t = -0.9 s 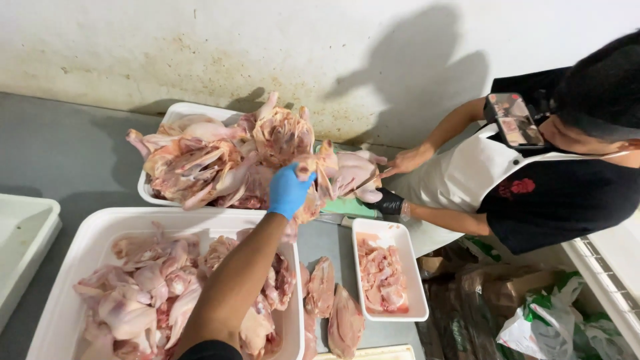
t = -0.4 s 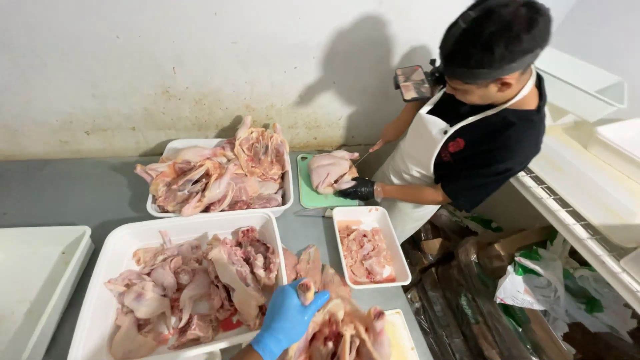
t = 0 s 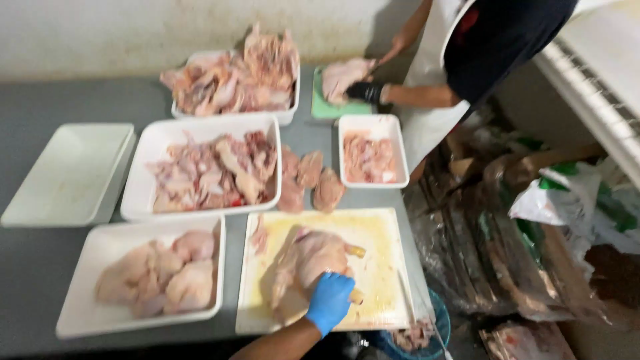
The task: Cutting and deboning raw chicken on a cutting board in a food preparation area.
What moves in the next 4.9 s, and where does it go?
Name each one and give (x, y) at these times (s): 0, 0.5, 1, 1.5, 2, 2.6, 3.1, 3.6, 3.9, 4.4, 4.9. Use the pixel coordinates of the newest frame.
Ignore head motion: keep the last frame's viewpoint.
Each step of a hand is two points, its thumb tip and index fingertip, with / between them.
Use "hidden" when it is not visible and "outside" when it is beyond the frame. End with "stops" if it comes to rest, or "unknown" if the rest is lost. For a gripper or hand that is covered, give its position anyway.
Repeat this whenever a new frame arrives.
whole raw chicken: (312, 268) (348, 282) (363, 284) (368, 293) (373, 294) (376, 296) (377, 295) (377, 295) (382, 292) (370, 284) (359, 276)
wooden-handled knife: (442, 345) (383, 311) (389, 305) (348, 321) (371, 335) (354, 319) (355, 322) (356, 327) (370, 331) (391, 339) (411, 346)
raw chicken wing: hidden hidden (322, 343) (334, 354) (339, 358) (339, 359) (270, 352) (168, 174) hidden hidden hidden
raw chicken wing: hidden hidden (333, 272) (333, 272) (333, 272) (333, 272) (333, 272) (333, 272) (333, 285) (333, 306) (332, 327)
left hand: (350, 300)/(348, 299) (326, 298)/(309, 279) (327, 322)/(329, 303) (344, 334)/(337, 328) (346, 341)/(338, 327) (340, 338)/(339, 320) (265, 326)/(265, 325) (239, 207)/(222, 193) (358, 278)/(364, 271) unknown
right hand: (377, 321)/(388, 331) outside/(406, 356) (407, 347)/(416, 337) (365, 350)/(377, 350) outside (375, 350)/(384, 344) unknown

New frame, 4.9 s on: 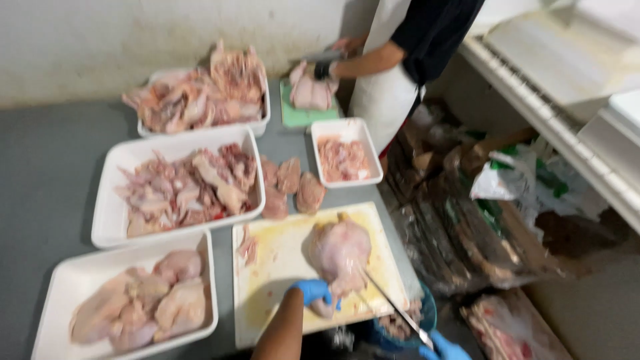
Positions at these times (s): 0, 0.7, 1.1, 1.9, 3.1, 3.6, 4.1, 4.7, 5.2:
wooden-handled knife: (397, 310) (359, 293) (353, 306) (332, 304) (306, 289) stops
raw chicken wing: (322, 306) (300, 298) (294, 309) (287, 315) hidden hidden hidden hidden hidden
left hand: (330, 299)/(339, 301) (338, 298)/(328, 297) (322, 312)/(322, 307) (312, 315)/(314, 315) (260, 340)/(258, 339) (288, 266)/(293, 270) outside outside outside
right hand: (422, 344)/(423, 327) (392, 320)/(398, 312) (380, 332)/(390, 330) (344, 329)/(355, 326) (375, 319)/(375, 317) (524, 232)/(521, 233) (568, 264)/(566, 263) (556, 279)/(546, 273) (495, 341)/(502, 311)

